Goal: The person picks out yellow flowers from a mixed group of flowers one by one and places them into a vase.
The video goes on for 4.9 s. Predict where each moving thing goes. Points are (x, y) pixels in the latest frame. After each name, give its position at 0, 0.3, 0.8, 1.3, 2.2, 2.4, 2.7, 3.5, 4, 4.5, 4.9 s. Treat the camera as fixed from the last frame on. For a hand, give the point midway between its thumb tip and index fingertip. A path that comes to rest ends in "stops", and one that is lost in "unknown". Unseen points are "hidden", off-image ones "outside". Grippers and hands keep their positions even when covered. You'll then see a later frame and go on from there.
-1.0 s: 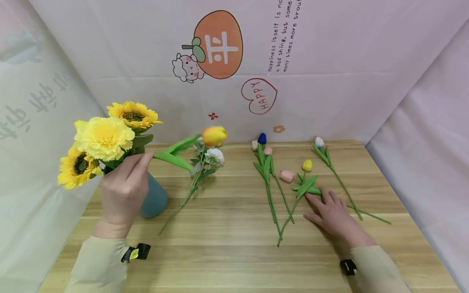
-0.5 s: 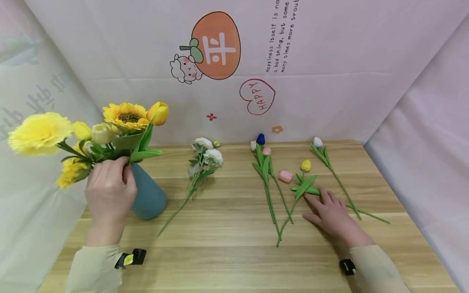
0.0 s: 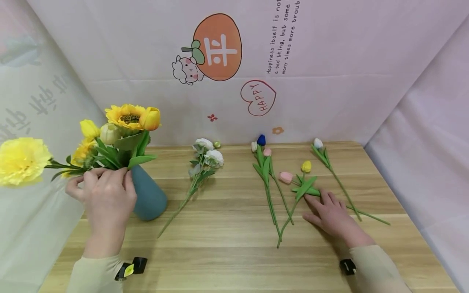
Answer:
yellow tulip: (298, 200) (298, 200) (297, 199) (298, 203) (266, 199) (257, 204) (242, 207) (235, 207) (216, 202) (215, 199) (216, 197)
left hand: (130, 168) (130, 173) (200, 197) (224, 224) (222, 225) (220, 224) (220, 222) (240, 234) (217, 222) (214, 206) (215, 201)
right hand: (310, 205) (309, 201) (300, 204) (302, 208) (272, 200) (261, 210) (257, 216) (290, 208) (287, 217) stops

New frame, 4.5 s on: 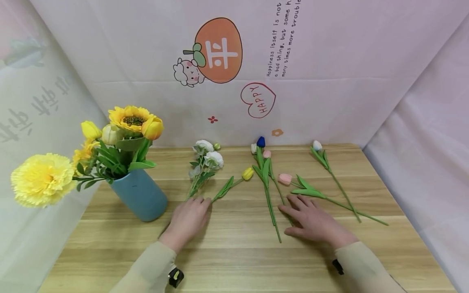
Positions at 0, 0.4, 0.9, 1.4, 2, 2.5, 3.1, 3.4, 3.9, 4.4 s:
yellow tulip: (215, 200) (216, 198) (218, 198) (218, 190) (200, 170) (180, 164) (153, 156) (146, 152) (136, 159) (133, 160)
left hand: (214, 207) (215, 202) (214, 201) (210, 189) (193, 169) unknown

